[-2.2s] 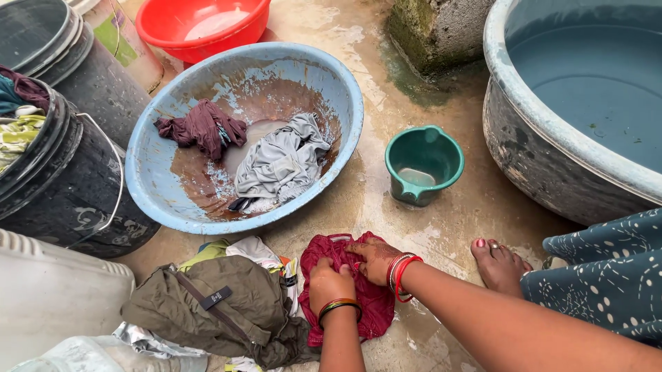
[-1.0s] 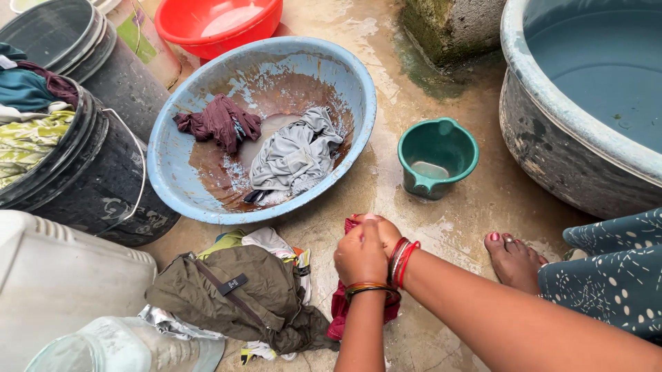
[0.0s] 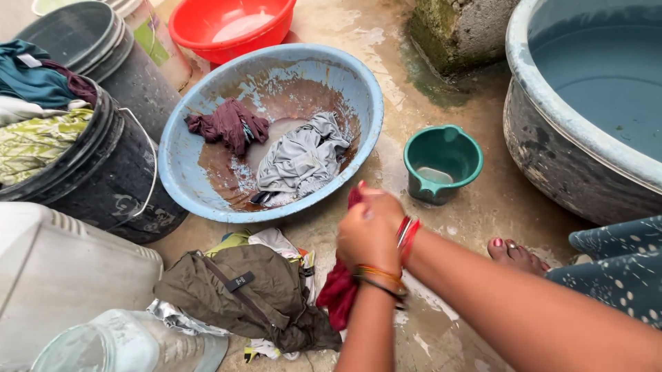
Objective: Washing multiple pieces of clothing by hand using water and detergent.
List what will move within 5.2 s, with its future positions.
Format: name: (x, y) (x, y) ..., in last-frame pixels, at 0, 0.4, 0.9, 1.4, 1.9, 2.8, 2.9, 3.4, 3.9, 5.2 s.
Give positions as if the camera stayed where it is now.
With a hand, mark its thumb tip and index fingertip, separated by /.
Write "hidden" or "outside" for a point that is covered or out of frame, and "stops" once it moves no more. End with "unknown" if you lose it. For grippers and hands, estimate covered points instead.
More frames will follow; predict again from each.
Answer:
crimson red garment: (344, 267) (339, 274) (359, 273) (346, 272) (350, 266) (341, 250) (336, 248) (343, 231) (335, 267) (352, 226)
left hand: (360, 198)/(366, 214) (352, 198)/(360, 221) (324, 208)/(337, 221) (324, 203)/(335, 214) (294, 214)/(300, 234) (298, 180)/(310, 202) (284, 182)/(299, 199) (299, 215)/(293, 225) (348, 204)/(355, 217) (344, 201)/(338, 183)
right hand: (354, 198)/(355, 208) (355, 194)/(358, 209) (332, 216)/(330, 224) (329, 217)/(327, 229) (322, 206)/(318, 229) (338, 220)/(343, 222) (342, 228)/(345, 227) (377, 171)/(377, 175) (342, 203)/(342, 218) (370, 179)/(342, 201)

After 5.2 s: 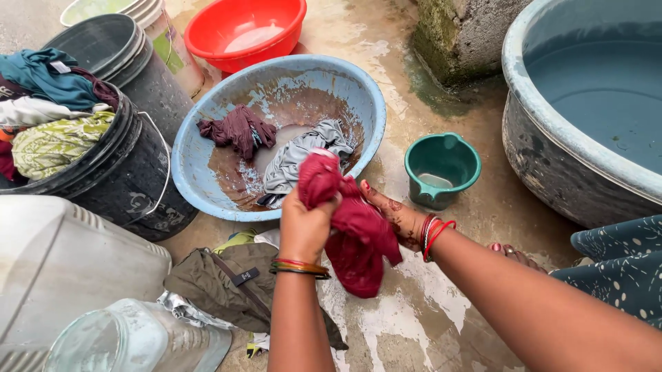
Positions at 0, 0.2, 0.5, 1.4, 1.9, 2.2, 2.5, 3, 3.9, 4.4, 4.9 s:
crimson red garment: (350, 225) (346, 226) (376, 221) (352, 198) (345, 190) (348, 194) (343, 192) (327, 200) (333, 204) (357, 227) (253, 299)
left hand: (342, 201)/(337, 184) (332, 190)/(320, 182) (384, 225)/(369, 211) (375, 189)/(341, 155) (314, 191)/(332, 193) (321, 189)/(336, 190) (319, 180)/(345, 182) (328, 186)/(359, 198) (287, 203)/(290, 205) (334, 254)/(321, 211) (215, 282)/(153, 272)
right hand: (367, 181)/(341, 202) (367, 195)/(340, 215) (375, 195)/(362, 208) (340, 165)/(332, 182) (331, 193)/(340, 192) (329, 193)/(337, 182) (323, 185)/(335, 180) (322, 210)/(318, 187) (360, 221)/(353, 190) (303, 231)/(299, 200) (280, 222)/(276, 203)

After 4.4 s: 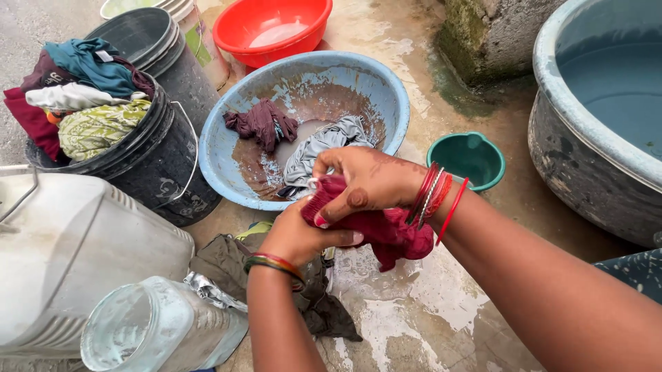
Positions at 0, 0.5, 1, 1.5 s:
crimson red garment: (372, 222) (269, 290) (227, 283) (227, 283)
left hand: (353, 242)/(341, 201) (237, 266)/(180, 254) (274, 221)/(247, 220) (330, 188)/(315, 169)
right hand: (326, 217)/(321, 189) (303, 210)/(298, 192) (345, 192)/(343, 175) (348, 171)/(342, 161)

